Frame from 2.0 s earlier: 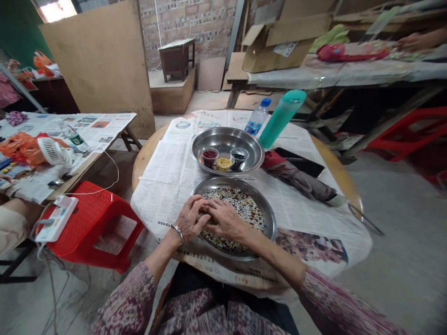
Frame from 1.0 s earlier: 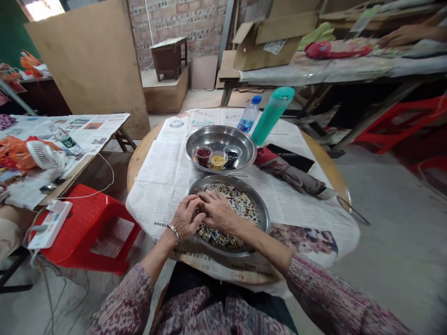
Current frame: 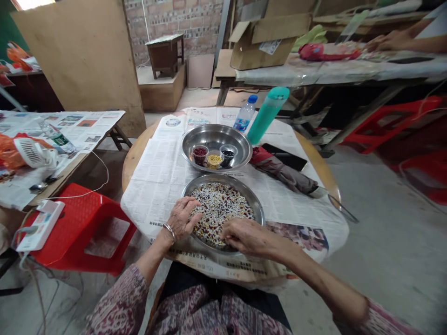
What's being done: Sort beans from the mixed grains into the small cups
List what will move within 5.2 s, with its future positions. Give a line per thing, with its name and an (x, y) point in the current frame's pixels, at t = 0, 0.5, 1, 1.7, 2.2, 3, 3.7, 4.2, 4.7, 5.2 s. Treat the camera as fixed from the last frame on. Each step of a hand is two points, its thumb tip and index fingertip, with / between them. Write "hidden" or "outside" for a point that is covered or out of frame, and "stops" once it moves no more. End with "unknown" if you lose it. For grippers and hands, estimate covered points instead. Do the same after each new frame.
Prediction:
left hand: (201, 214)/(202, 207) (200, 213)/(202, 207) (199, 213)/(201, 206) (200, 213)/(203, 209) (201, 213)/(202, 209) (198, 211)/(201, 208) (197, 212)/(200, 204) (197, 212)/(200, 205) (200, 214)/(201, 206) (197, 223)/(204, 216)
right hand: (230, 237)/(227, 243) (204, 216)/(200, 207) (231, 201)/(227, 201) (216, 184)/(212, 184) (200, 152)/(199, 151) (202, 164)/(200, 167) (212, 190)/(209, 187) (219, 237)/(213, 243) (219, 203)/(214, 197) (242, 226)/(238, 229)

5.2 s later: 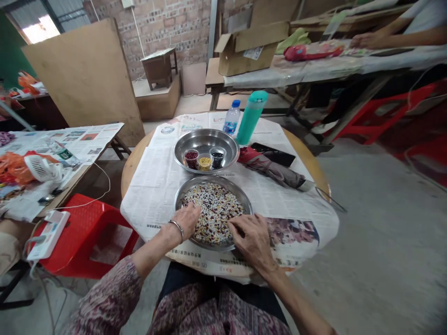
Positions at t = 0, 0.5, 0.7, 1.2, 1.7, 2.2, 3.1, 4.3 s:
left hand: (192, 224)/(198, 217) (231, 232)/(241, 219) (224, 220)/(229, 217) (214, 207)/(212, 196) (220, 239)/(224, 236) (195, 206)/(204, 205) (206, 159)/(207, 160) (206, 228)/(205, 230)
right hand: (231, 224)/(228, 226) (245, 227)/(237, 223) stops

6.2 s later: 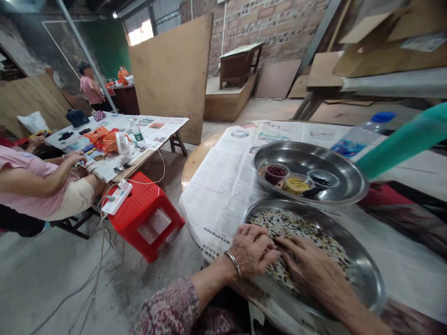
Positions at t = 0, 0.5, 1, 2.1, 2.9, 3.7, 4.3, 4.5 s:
mixed grains and beans: (297, 244) (300, 242) (291, 244) (301, 247) (286, 244) (304, 246) (305, 252) (303, 255)
left hand: (279, 253)/(272, 247) (285, 264)/(278, 238) (288, 266)/(276, 241) (283, 260)/(275, 243) (284, 258)/(281, 237) (282, 255)/(280, 237) (287, 263)/(276, 233) (285, 263)/(275, 232)
right hand: (281, 249)/(273, 242) (269, 252)/(259, 243) (304, 265)/(291, 259) (286, 270)/(277, 259) (300, 246)/(292, 238) (297, 271)/(276, 268) (257, 246)/(251, 238) (275, 248)/(271, 250)

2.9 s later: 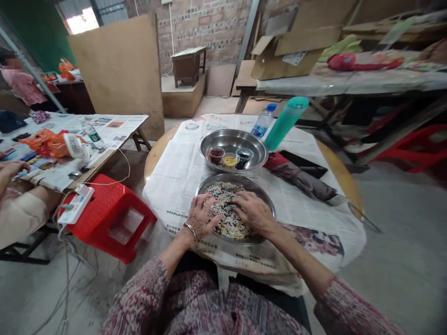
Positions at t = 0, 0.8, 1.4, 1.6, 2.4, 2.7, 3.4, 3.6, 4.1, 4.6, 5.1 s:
mixed grains and beans: (227, 208) (236, 206) (237, 210) (235, 212) (229, 211) (229, 212) (228, 208) (232, 207) (232, 205) (229, 204) (232, 208)
left hand: (222, 216)/(219, 202) (220, 214)/(218, 202) (224, 219)/(216, 200) (224, 220)/(215, 200) (223, 220)/(217, 200) (223, 219)/(217, 200) (220, 215)/(216, 201) (219, 214)/(217, 202) (207, 216)/(218, 203) (220, 227)/(222, 202) (224, 203)/(229, 198)
right hand: (234, 206)/(230, 203) (232, 224)/(221, 227) (208, 215)/(205, 211) (219, 212)/(217, 215) (230, 213)/(224, 214) (231, 215)/(222, 215) (238, 209)/(239, 202) (229, 213)/(221, 209) (237, 219)/(226, 220) (233, 202)/(224, 201) (236, 205)/(229, 200)

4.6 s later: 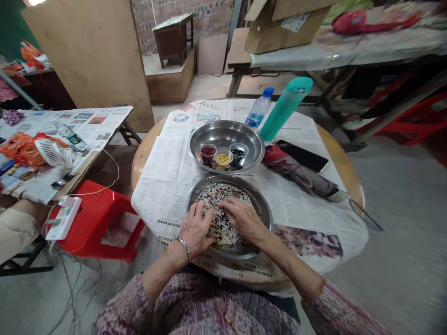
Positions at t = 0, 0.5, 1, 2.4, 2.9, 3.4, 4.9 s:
left hand: (214, 238)/(215, 211) (217, 210)/(223, 203) (222, 212)/(221, 197) (205, 225)/(212, 226) (208, 225)/(211, 227) (211, 224)/(211, 228) (206, 223)/(207, 220)
right hand: (226, 210)/(217, 208) (230, 211)/(222, 205) (233, 210)/(227, 200) (213, 231)/(207, 227) (218, 221)/(211, 219) (237, 180)/(232, 181) (223, 192)/(218, 194)

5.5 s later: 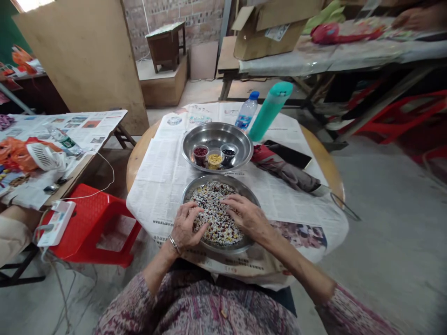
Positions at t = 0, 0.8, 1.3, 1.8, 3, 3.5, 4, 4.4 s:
left hand: (206, 224)/(204, 210) (216, 203)/(214, 188) (213, 218)/(218, 212) (227, 226)/(232, 222) (211, 203)/(218, 203) (208, 232)/(207, 218) (244, 224)/(247, 220) (209, 208)/(205, 203)
right hand: (230, 209)/(221, 203) (226, 198)/(224, 190) (226, 216)/(217, 212) (242, 226)/(235, 222) (254, 224)/(266, 209) (243, 222)/(242, 210) (253, 224)/(252, 209) (253, 224)/(252, 209)

